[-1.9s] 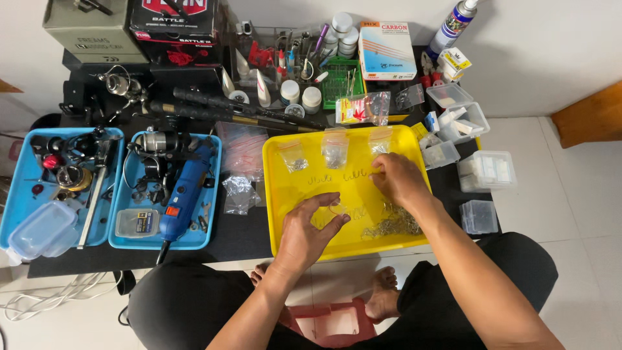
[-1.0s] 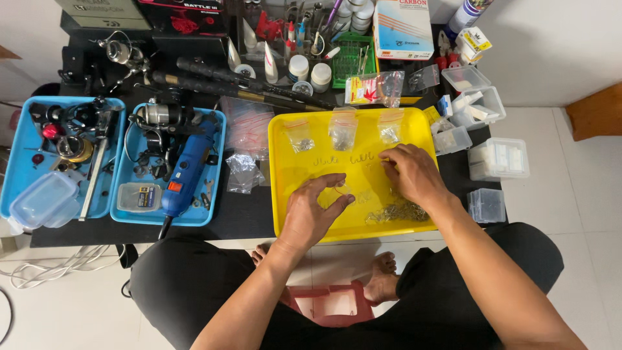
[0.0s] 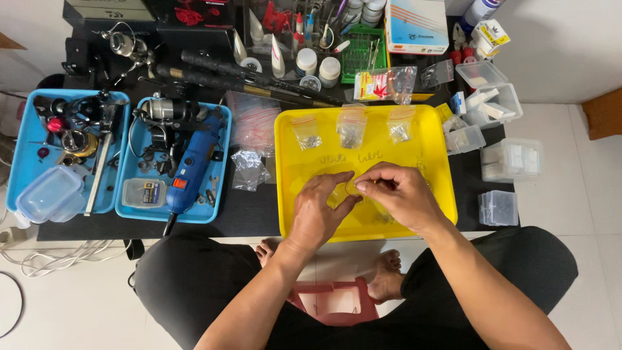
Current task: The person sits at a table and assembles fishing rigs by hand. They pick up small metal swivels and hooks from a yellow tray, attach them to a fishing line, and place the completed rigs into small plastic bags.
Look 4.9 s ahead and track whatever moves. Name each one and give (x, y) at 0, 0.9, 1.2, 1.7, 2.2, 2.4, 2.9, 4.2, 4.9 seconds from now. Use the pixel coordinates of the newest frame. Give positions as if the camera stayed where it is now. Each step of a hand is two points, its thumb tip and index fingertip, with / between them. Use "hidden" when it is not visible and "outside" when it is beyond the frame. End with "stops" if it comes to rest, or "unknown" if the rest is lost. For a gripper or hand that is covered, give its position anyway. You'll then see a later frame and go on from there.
right hand: (358, 187)/(354, 183) (382, 151)/(377, 147) (384, 161)/(383, 160) (361, 175)/(357, 178) (373, 159)/(366, 149) (373, 158)/(368, 155) (384, 157)/(379, 148) (372, 144)/(370, 141) (381, 151)/(381, 149)

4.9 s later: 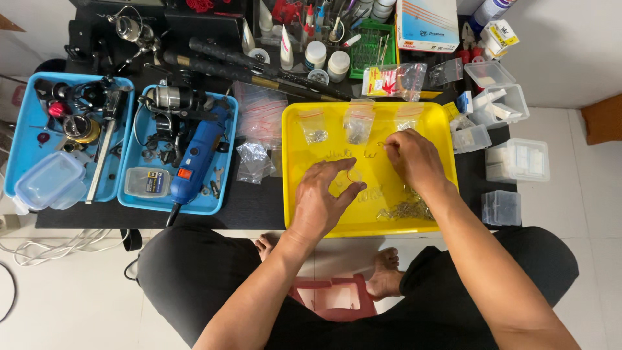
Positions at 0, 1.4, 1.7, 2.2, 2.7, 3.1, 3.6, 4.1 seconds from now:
right hand: (388, 147)/(387, 145) (380, 154)/(375, 150) (376, 156)/(373, 153) (376, 160)/(377, 159) (371, 171)/(363, 171) (366, 175)/(358, 172) (371, 155)/(366, 147) (371, 158)/(368, 158)

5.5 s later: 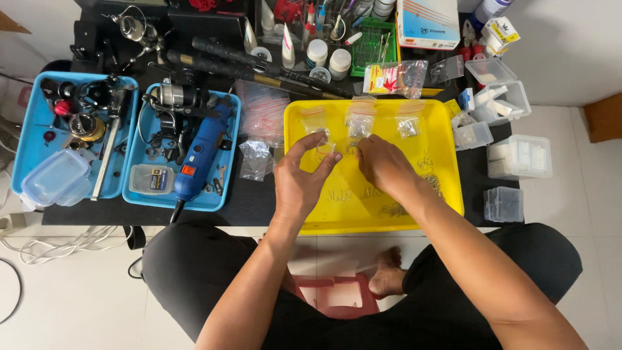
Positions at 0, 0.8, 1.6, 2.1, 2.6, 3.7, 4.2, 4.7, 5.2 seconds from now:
small clear zip bag: (325, 149) (329, 153) (343, 165) (339, 158) (322, 147) (340, 160) (312, 141) (318, 148) (321, 149)
left hand: (335, 154)/(322, 132) (342, 160)/(327, 136) (350, 173)/(345, 150) (348, 167)/(338, 145) (335, 153)/(319, 129) (348, 167)/(340, 145) (321, 149)/(306, 126) (331, 152)/(316, 127) (334, 155)/(322, 131)
right hand: (363, 155)/(357, 159) (367, 161)/(365, 159) (359, 168)/(355, 168) (374, 150)/(367, 148) (355, 150)/(352, 145) (358, 154)/(351, 150) (347, 163)/(346, 150) (349, 159)/(348, 153) (345, 143)/(343, 140)

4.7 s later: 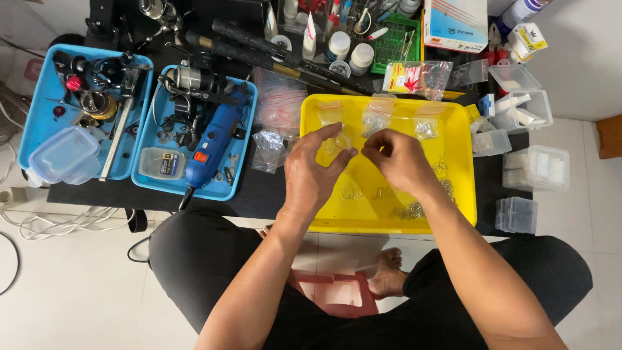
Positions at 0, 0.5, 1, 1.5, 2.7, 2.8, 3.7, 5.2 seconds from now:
small clear zip bag: (338, 144) (340, 145) (332, 135) (341, 144) (333, 136) (333, 136) (335, 138) (385, 174)
left hand: (351, 149)/(338, 122) (354, 152)/(343, 127) (339, 142)/(327, 116) (353, 151)/(341, 122) (342, 145)/(330, 118) (342, 145)/(330, 117) (344, 145)/(331, 118) (381, 173)/(388, 172)
right hand: (366, 157)/(365, 152) (366, 141)/(363, 138) (351, 150)/(348, 145) (363, 146)/(363, 147) (351, 153)/(348, 154) (351, 153)/(348, 155) (356, 147)/(357, 142) (401, 163)/(399, 150)

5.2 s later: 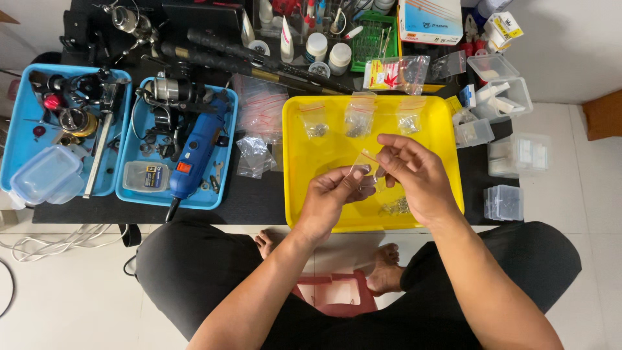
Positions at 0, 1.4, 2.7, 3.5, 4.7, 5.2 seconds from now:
small clear zip bag: (366, 172) (355, 107) (362, 119) stops
small clear zip bag: (254, 151) (254, 151) (257, 156) (360, 177) (372, 192) (379, 191)
left hand: (362, 171)/(370, 169) (216, 117)/(227, 111) (250, 154)/(247, 148) (353, 178)/(346, 161) (365, 198)/(362, 197) (382, 202)/(381, 177)
right hand: (381, 160)/(378, 146) (321, 116)/(316, 104) (422, 164)/(417, 156) (373, 196)/(368, 185) (376, 191)/(380, 189) (378, 197)/(377, 188)

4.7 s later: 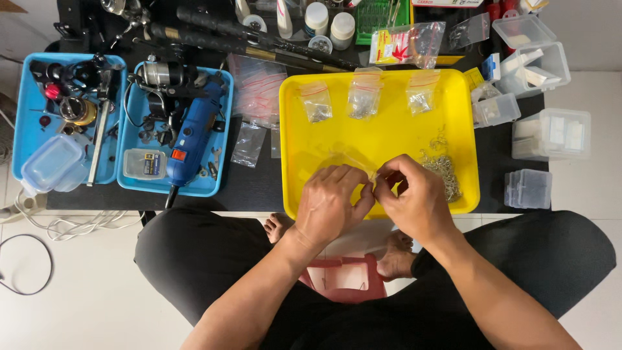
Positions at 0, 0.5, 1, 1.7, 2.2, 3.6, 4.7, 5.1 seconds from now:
small clear zip bag: (372, 179) (380, 178) (369, 176) (362, 173) (362, 179) (344, 156) (351, 161) (357, 164)
left hand: (366, 185)/(362, 184) (383, 190)/(381, 163) (376, 184)/(376, 160) (369, 187)/(364, 154) (364, 194)/(368, 161) (346, 165)/(342, 136) (352, 172)/(350, 144) (360, 178)/(356, 147)
right hand: (378, 177)/(382, 175) (381, 183)/(381, 173) (383, 187)/(384, 174) (369, 177)/(364, 171) (369, 195)/(362, 189) (393, 169)/(391, 158) (394, 153)/(393, 146) (381, 150)/(379, 149)

